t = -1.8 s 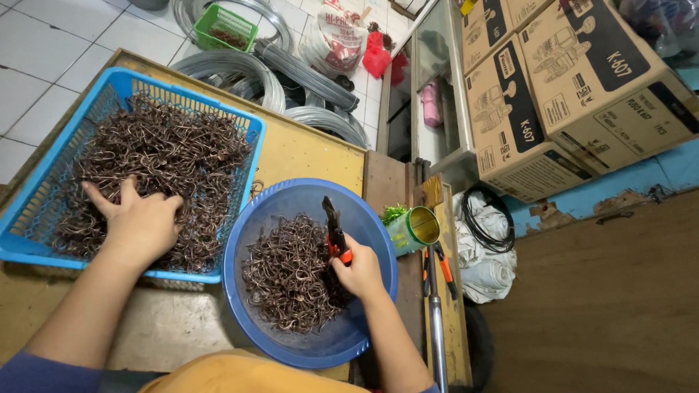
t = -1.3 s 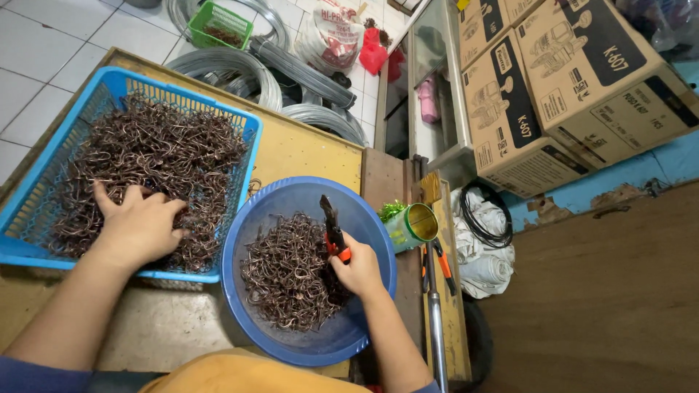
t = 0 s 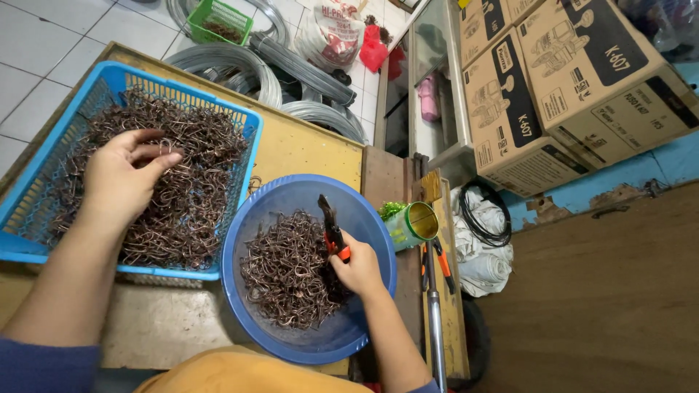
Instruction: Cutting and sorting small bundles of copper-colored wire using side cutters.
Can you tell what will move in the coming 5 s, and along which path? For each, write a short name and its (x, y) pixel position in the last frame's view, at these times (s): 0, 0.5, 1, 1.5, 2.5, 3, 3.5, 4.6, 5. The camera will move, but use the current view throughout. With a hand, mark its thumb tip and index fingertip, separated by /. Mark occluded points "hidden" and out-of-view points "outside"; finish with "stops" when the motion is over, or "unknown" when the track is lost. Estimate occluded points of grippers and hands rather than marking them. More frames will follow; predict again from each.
orange and black side cutters: (333, 233) (333, 233) (332, 234) (345, 220) (328, 237) (325, 236) stops
small bent copper wire piece: (167, 151) (176, 163) (209, 178) (302, 235) (292, 223) stops
left hand: (179, 157)/(163, 133) (177, 161)/(173, 154) (210, 182)/(211, 173) (301, 247)/(301, 240) (292, 232)/(290, 232) (293, 231)/(293, 233) (290, 226)/(293, 232) (293, 233)/(295, 235) (294, 235)/(296, 238)
right hand: (335, 258)/(327, 241) (334, 259)/(326, 232) (331, 259)/(327, 234) (338, 237)/(343, 239) (323, 265)/(336, 257) (322, 265)/(336, 257) (319, 261)/(330, 253) (330, 263)/(333, 226) (328, 260)/(337, 230)

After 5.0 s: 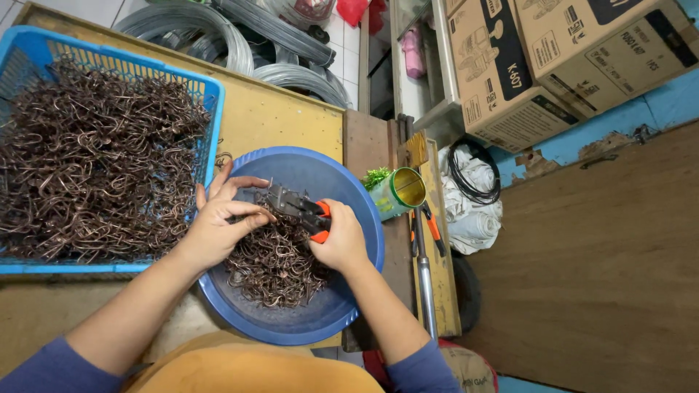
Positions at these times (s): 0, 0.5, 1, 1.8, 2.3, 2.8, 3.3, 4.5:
orange and black side cutters: (304, 212) (301, 211) (300, 210) (299, 208) (298, 209) (299, 208) (298, 209) (342, 203)
left hand: (270, 216)/(273, 218) (267, 213)/(268, 213) (263, 208)/(265, 211) (257, 206)/(259, 208) (260, 209)/(261, 208) (263, 213)/(265, 211) (258, 209)/(260, 209) (265, 215)/(268, 210)
right hand: (312, 237)/(319, 204) (295, 243)/(318, 205) (317, 240)/(325, 197) (310, 236)/(323, 211) (317, 238)/(327, 198) (313, 238)/(322, 211) (313, 239)/(324, 222) (336, 225)/(351, 183)

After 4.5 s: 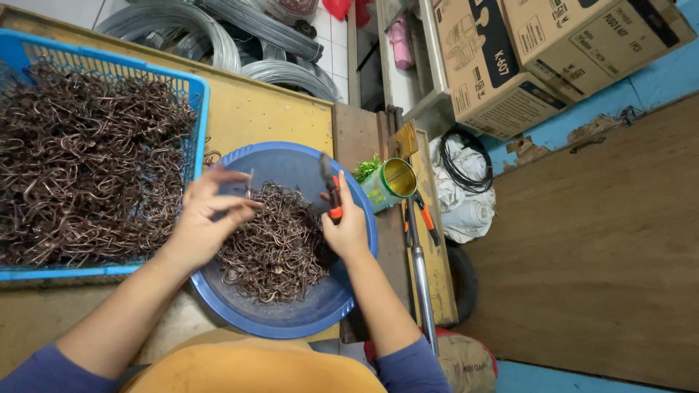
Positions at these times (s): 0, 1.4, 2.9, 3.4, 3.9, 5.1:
orange and black side cutters: (332, 194) (303, 202) (303, 202) (303, 203) (313, 197) (325, 192)
small bent copper wire piece: hidden hidden (81, 172) (100, 181) (157, 175) (265, 217)
left hand: (254, 209)/(257, 204) (121, 193)/(112, 184) (80, 169)/(62, 153) (100, 187)/(92, 168) (152, 184)/(166, 174) (261, 224)/(265, 214)
right hand: (327, 217)/(340, 174) (322, 226)/(325, 179) (322, 227)/(323, 180) (321, 228)/(322, 181) (324, 225)/(324, 181) (327, 219)/(331, 177)

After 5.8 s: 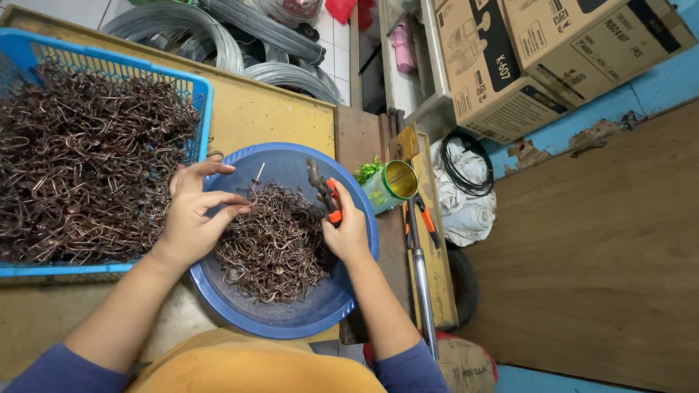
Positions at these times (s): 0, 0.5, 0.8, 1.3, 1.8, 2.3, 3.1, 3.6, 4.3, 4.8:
orange and black side cutters: (325, 195) (310, 203) (307, 204) (307, 205) (303, 206) (302, 209) (300, 212) (298, 209) (295, 206) (301, 207)
small bent copper wire piece: (255, 186) (254, 204) (253, 204) (256, 207) (257, 208) (257, 208) (256, 208) stops
left hand: (248, 207)/(246, 201) (257, 214)/(253, 214) (254, 216)/(249, 212) (257, 221)/(251, 217) (258, 223)/(252, 220) (256, 222)/(251, 222) (257, 224)/(251, 222) (253, 216)/(245, 213) stops
right hand: (327, 219)/(331, 177) (324, 227)/(321, 185) (325, 229)/(320, 185) (325, 229)/(320, 185) (326, 226)/(321, 191) (322, 233)/(324, 195) (309, 231)/(316, 207) (294, 239)/(316, 196) (316, 232)/(316, 194) (312, 232)/(319, 197)

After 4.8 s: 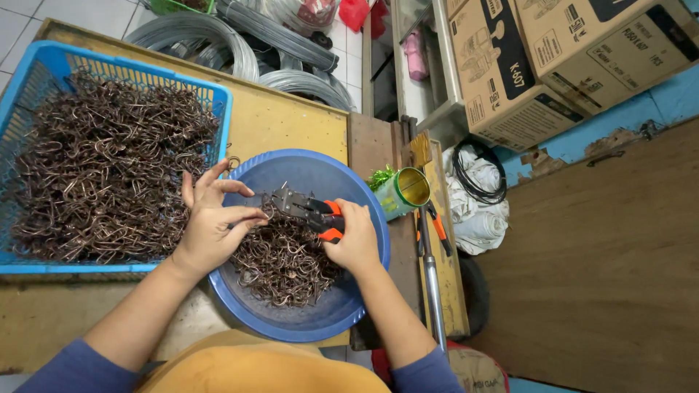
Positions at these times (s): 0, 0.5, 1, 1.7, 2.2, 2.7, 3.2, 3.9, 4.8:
orange and black side cutters: (315, 214) (311, 214) (310, 214) (350, 210) (353, 204) (331, 201) (315, 210) (308, 219) (303, 223)
left hand: (266, 222)/(261, 216) (266, 215)/(260, 211) (265, 212)/(259, 209) (264, 213)/(259, 212) (272, 223)/(269, 224) (270, 216)/(276, 204) (262, 207)/(269, 192) (262, 206)/(269, 191) (231, 192)/(228, 168)
right hand: (326, 238)/(333, 204) (324, 238)/(331, 217) (322, 237)/(332, 225) (340, 225)/(347, 214) (341, 223)/(343, 192) (334, 227)/(335, 200) (326, 237)/(321, 203) (321, 241)/(316, 207) (317, 248)/(313, 214)

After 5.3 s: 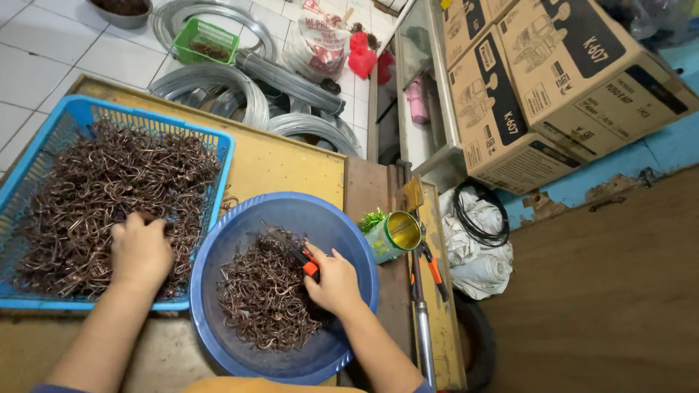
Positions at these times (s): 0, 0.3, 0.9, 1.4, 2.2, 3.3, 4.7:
orange and black side cutters: (300, 255) (301, 256) (303, 257) (308, 251) (323, 237) (321, 242) (311, 248)
small bent copper wire piece: hidden hidden hidden hidden (255, 208) (273, 229) (279, 231)
left hand: (169, 237)/(166, 225) (169, 238)/(166, 227) (154, 233)/(157, 212) (163, 224)/(163, 214) (253, 212)/(248, 212) (275, 225)/(274, 225) (278, 235)/(277, 229)
right hand: (309, 277)/(306, 244) (308, 275)/(305, 243) (309, 278)/(305, 245) (311, 270)/(318, 249) (317, 265)/(325, 257) (316, 264)/(323, 263) (309, 277)/(320, 272)

